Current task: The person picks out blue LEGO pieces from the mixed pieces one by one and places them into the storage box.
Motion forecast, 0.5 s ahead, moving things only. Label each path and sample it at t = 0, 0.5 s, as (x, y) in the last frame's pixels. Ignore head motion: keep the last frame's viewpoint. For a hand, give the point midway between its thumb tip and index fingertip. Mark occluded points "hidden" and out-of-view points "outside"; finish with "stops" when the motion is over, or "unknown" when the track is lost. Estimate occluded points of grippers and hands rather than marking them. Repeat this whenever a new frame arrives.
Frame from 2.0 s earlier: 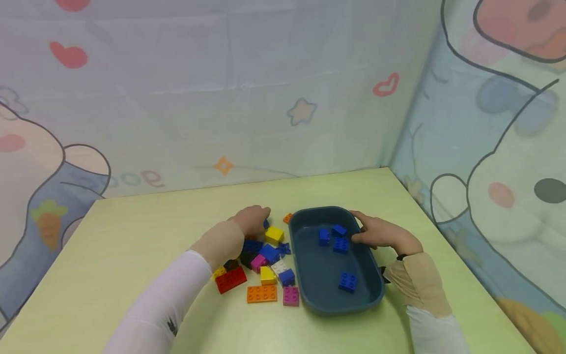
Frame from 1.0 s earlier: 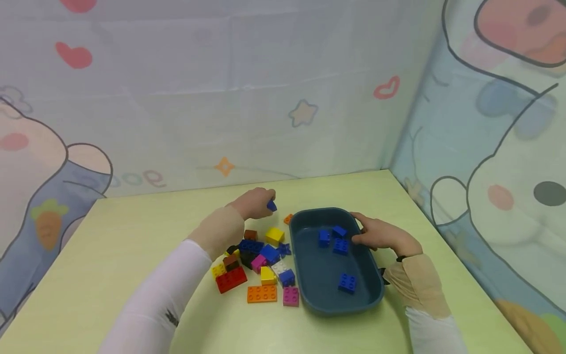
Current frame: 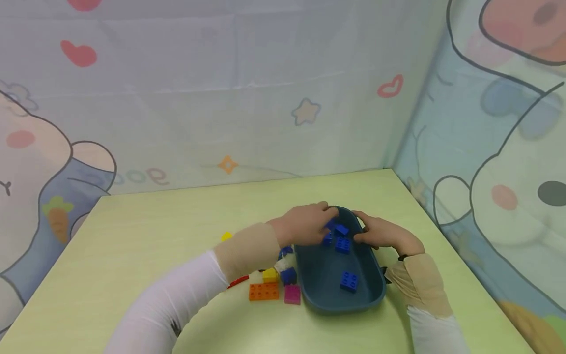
blue smooth-sided LEGO brick: (330, 225) (341, 250)
left hand: (336, 220) (346, 245)

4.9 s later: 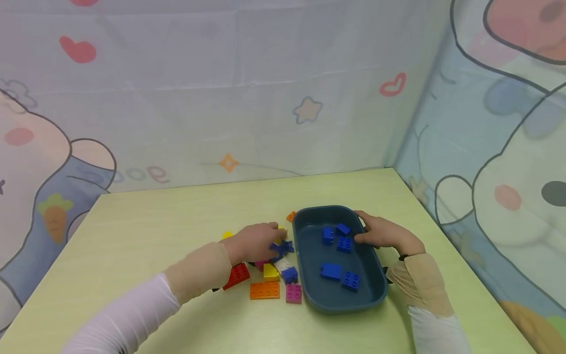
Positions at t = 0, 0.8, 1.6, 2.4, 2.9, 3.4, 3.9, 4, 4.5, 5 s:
small blue LEGO brick: (276, 252) (279, 253) (280, 258) (278, 257) (280, 242) (293, 228) (317, 228) (320, 229) (329, 233) (339, 238)
left hand: (290, 241) (293, 251) (291, 257) (290, 257) (290, 238) (304, 227) (325, 225) (327, 226) (334, 228) (342, 234)

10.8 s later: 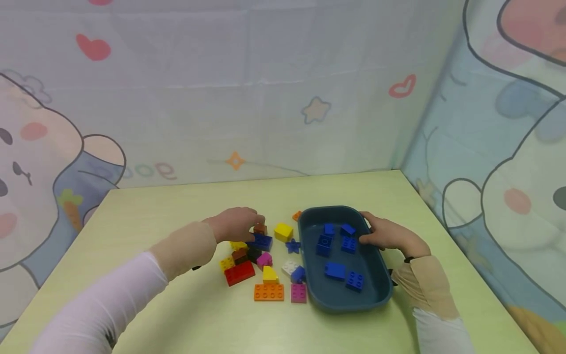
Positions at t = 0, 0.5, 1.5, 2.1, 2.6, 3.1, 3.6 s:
long dark blue LEGO brick: (260, 241) (261, 241) (263, 245) (262, 233) (251, 213) (256, 199) (288, 188)
left hand: (269, 231) (271, 238) (274, 239) (274, 232) (263, 214) (267, 201) (297, 189)

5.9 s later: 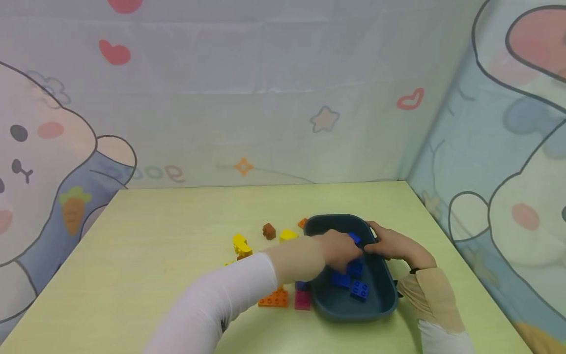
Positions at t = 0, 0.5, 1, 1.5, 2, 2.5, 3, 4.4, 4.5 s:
left hand: (352, 260) (348, 256) (347, 257) (350, 252) (350, 242) (319, 232) (302, 236) (310, 251) (312, 252)

